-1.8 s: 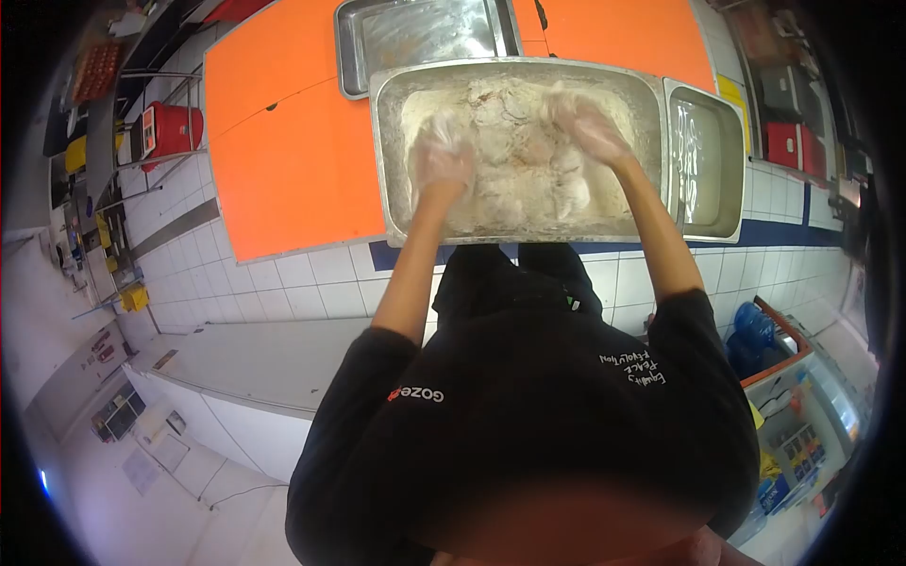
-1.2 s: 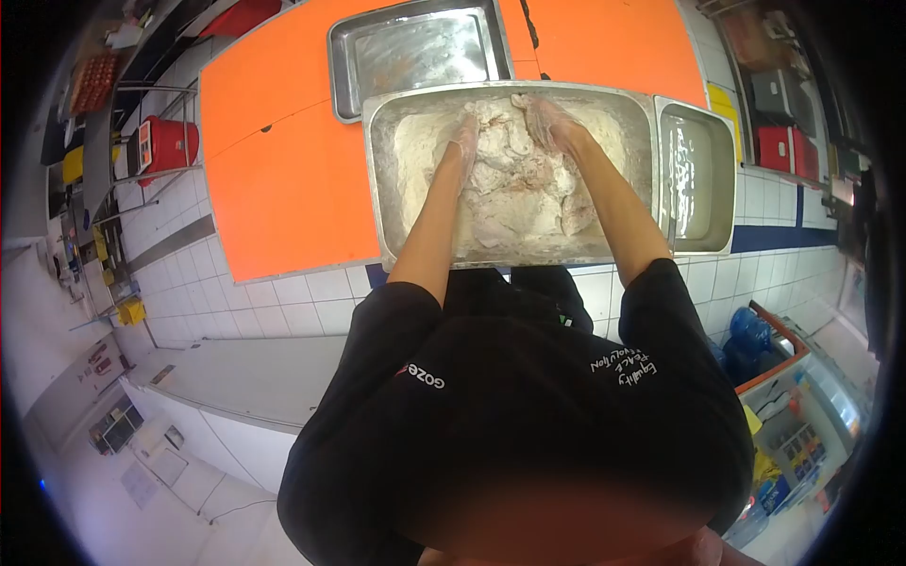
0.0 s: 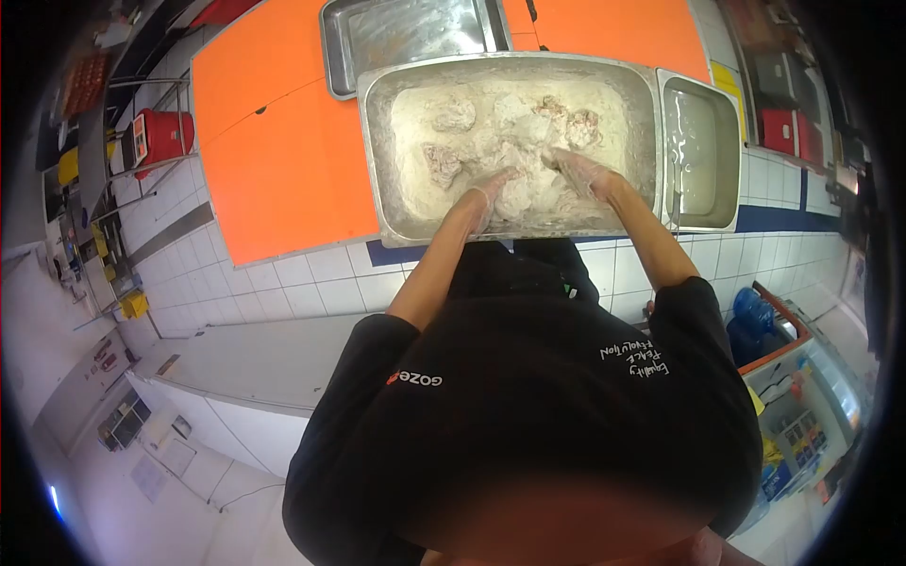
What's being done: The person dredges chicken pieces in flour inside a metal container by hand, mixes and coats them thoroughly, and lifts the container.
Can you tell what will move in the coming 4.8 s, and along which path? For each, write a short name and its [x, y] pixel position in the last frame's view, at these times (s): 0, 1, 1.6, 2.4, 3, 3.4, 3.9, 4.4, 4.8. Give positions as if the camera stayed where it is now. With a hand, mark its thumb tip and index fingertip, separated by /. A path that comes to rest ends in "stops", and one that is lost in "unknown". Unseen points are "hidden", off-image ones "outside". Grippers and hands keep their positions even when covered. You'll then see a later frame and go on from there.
pile of floured chicken pieces: [521, 164] [511, 138] [506, 153] [503, 157] [498, 183] [463, 205] stops
left hand: [516, 164]/[509, 176] [470, 89]/[455, 104] [467, 135]/[449, 117] [463, 94]/[476, 96] [500, 165]/[491, 149] [520, 192]/[516, 189] [537, 198]/[533, 198] [549, 201]/[548, 194] [543, 208]/[527, 183]
right hand: [550, 151]/[542, 151] [541, 91]/[538, 99] [563, 151]/[557, 126] [503, 84]/[499, 93] [514, 147]/[547, 105] [513, 143]/[557, 111] [523, 131]/[558, 114] [574, 123]/[548, 93] [596, 133]/[550, 101]

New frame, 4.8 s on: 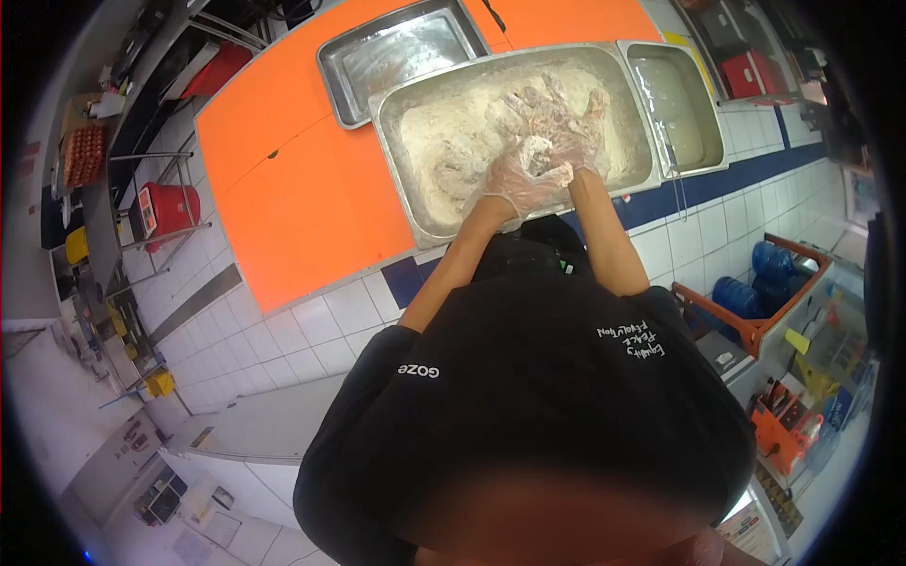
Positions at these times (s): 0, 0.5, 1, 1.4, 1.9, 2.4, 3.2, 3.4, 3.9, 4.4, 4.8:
left hand: [561, 171]/[541, 154] [543, 171]/[535, 158] [528, 187]/[532, 176] [522, 111]/[519, 102] [506, 94]/[511, 88] [504, 90]/[517, 81] [494, 83]/[494, 70] [504, 87]/[504, 77] [534, 104]/[516, 78] [498, 118]/[483, 95] [432, 144]/[413, 138]
right hand: [585, 95]/[541, 81] [585, 103]/[541, 81] [583, 96]/[541, 89] [527, 112]/[514, 95] [513, 110]/[500, 95] [524, 101]/[509, 88] [509, 109]/[504, 90] [516, 109]/[508, 91] [541, 104]/[519, 95] [617, 105]/[570, 103] [639, 136]/[628, 135]

